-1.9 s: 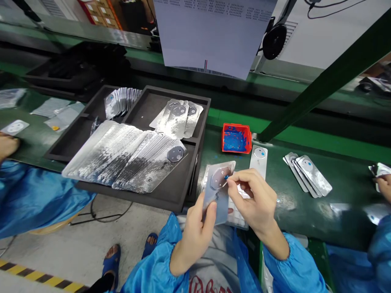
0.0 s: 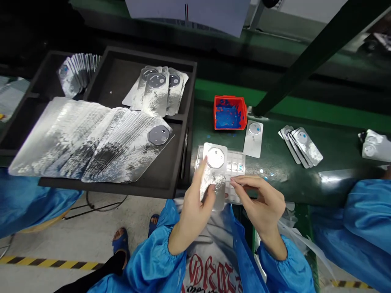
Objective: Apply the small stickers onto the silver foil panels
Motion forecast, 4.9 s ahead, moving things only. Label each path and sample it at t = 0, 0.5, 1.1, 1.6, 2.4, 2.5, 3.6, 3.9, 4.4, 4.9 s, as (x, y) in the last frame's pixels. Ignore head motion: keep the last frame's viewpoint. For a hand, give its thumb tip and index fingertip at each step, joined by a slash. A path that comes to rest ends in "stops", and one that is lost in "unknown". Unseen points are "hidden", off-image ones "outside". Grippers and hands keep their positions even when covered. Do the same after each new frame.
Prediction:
silver foil phone panel: (213, 176) (222, 169) (218, 169) (224, 173) (223, 175) (223, 175) (171, 100) (146, 65) (161, 89) (161, 89)
left hand: (212, 183)/(210, 159) (225, 180)/(228, 182) (223, 176)/(225, 179) (220, 180)/(210, 154) (218, 180)/(227, 171) (218, 181)/(227, 174) unknown
right hand: (234, 181)/(232, 183) (232, 188)/(224, 184) (229, 177)/(227, 179) (235, 164)/(237, 171) (234, 163)/(241, 172) (235, 164)/(244, 173) unknown

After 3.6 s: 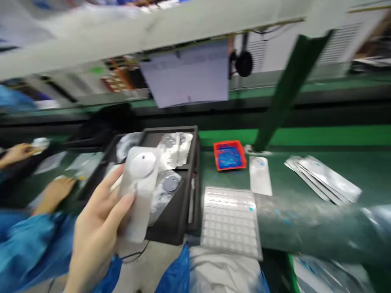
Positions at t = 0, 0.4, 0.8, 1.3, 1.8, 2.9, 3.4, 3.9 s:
silver foil phone panel: (174, 157) (158, 139) (168, 149) stops
silver foil phone panel: (260, 176) (260, 176) (260, 176) (258, 174) (260, 200) (136, 235) (197, 229) (211, 203)
clear plastic grid tray: (230, 221) (230, 221) (230, 221) (230, 221) (230, 221) (225, 215) outside hidden

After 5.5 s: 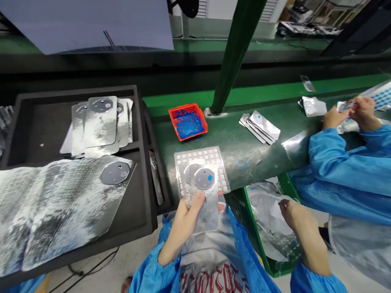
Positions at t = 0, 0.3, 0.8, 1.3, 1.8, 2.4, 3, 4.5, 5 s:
silver foil phone panel: (206, 198) (207, 200) (208, 199) (198, 190) (190, 198) (189, 192) (191, 185) (114, 114) (97, 126)
silver foil phone panel: (189, 191) (187, 194) (187, 197) (179, 194) (169, 199) (168, 192) (172, 190) (191, 198) (190, 194)
left hand: (205, 189)/(212, 193) (212, 194)/(211, 200) (208, 197)/(211, 205) (195, 195)/(200, 197) (187, 197)/(196, 196) (187, 187)/(194, 194) (187, 187)/(191, 187) (187, 194)/(203, 190) (191, 190)/(200, 180)

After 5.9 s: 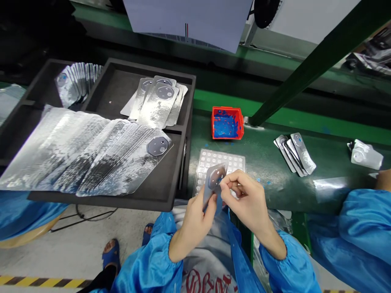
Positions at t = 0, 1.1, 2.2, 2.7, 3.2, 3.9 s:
silver foil phone panel: (213, 189) (203, 186) (209, 184) (210, 187) (206, 118) (161, 95)
left hand: (216, 194)/(220, 188) (209, 184)/(208, 178) (210, 191)/(214, 186) (211, 194)/(217, 189) (201, 189)/(212, 181) (222, 192)/(226, 188)
right hand: (224, 182)/(224, 188) (225, 159)/(222, 161) (214, 176)/(218, 176) (215, 179)/(225, 175) (210, 88)/(214, 107) (299, 158)/(302, 152)

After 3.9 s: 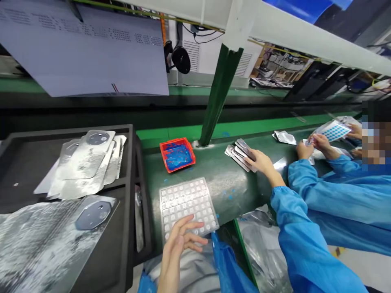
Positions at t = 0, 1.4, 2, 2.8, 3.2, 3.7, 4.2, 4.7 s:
stack of silver foil phone panels: (246, 154) (189, 216) (175, 225) (177, 226) (179, 227) (168, 222) (163, 225) (164, 222)
left hand: (181, 226)/(190, 217) (202, 221)/(201, 215) (181, 217)/(192, 227) (184, 226)/(189, 236) (186, 224)/(189, 235) (177, 222)/(183, 227) (171, 221)/(182, 227) (173, 218)/(183, 224)
right hand: (245, 156)/(246, 151) (180, 219)/(178, 189) (188, 197)/(184, 197) (191, 203)/(187, 208) (192, 206)/(188, 212) (186, 187)/(192, 192) (194, 175)/(191, 177) (189, 185)/(191, 188)

